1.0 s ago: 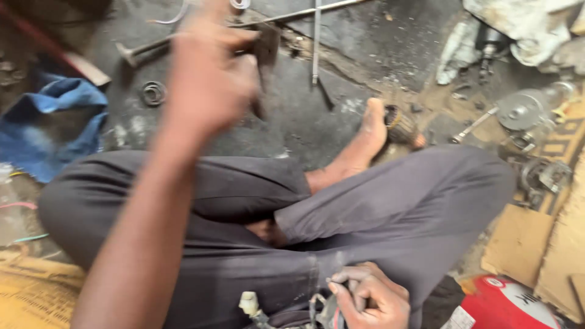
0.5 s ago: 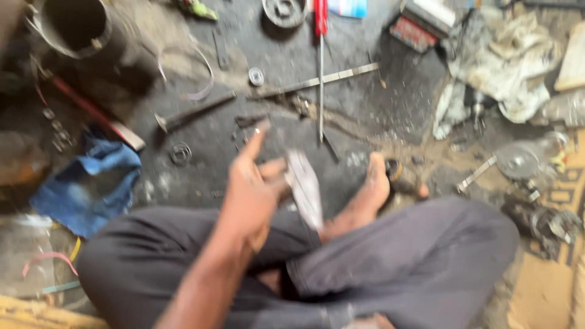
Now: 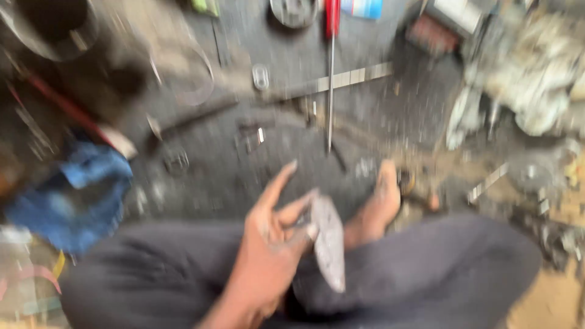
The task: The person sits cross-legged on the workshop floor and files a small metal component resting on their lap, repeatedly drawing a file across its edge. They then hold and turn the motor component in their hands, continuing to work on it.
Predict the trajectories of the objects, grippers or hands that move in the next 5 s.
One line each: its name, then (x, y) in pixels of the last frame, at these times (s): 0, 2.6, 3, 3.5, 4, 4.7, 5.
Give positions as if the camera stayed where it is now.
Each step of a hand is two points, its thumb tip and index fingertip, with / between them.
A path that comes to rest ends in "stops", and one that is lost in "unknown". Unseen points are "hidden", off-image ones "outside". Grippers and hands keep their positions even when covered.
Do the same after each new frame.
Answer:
gray abrasive strip: (328, 240) hidden outside outside outside outside outside
left hand: (316, 231)/(293, 165) (339, 290)/(350, 256) outside/(347, 300) outside/(352, 299) outside/(354, 298) outside/(354, 288) outside/(352, 286)
right hand: (353, 309)/(373, 318) (353, 311)/(356, 304) outside outside outside outside outside

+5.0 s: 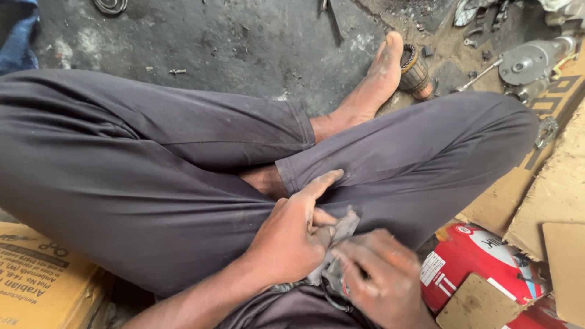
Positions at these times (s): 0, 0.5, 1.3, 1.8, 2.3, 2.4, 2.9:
gray abrasive strip: (335, 243) (336, 252) (338, 234) (335, 240) (341, 230) (336, 235) (342, 225)
small motor component with wires: (337, 279) (349, 277) (336, 278) (341, 278) (335, 280) (347, 271) (338, 279)
left hand: (323, 231)/(338, 170) (321, 235)/(335, 166) (321, 227)/(337, 164) (324, 226)/(329, 161) (324, 223)/(325, 157) (323, 223)/(323, 157) (325, 220)/(321, 154)
right hand: (352, 248)/(349, 241) (355, 236)/(355, 230) (346, 243)/(347, 234) (349, 247)/(346, 242) (346, 253)/(346, 244) (348, 258)/(350, 243) (350, 243)/(352, 241)

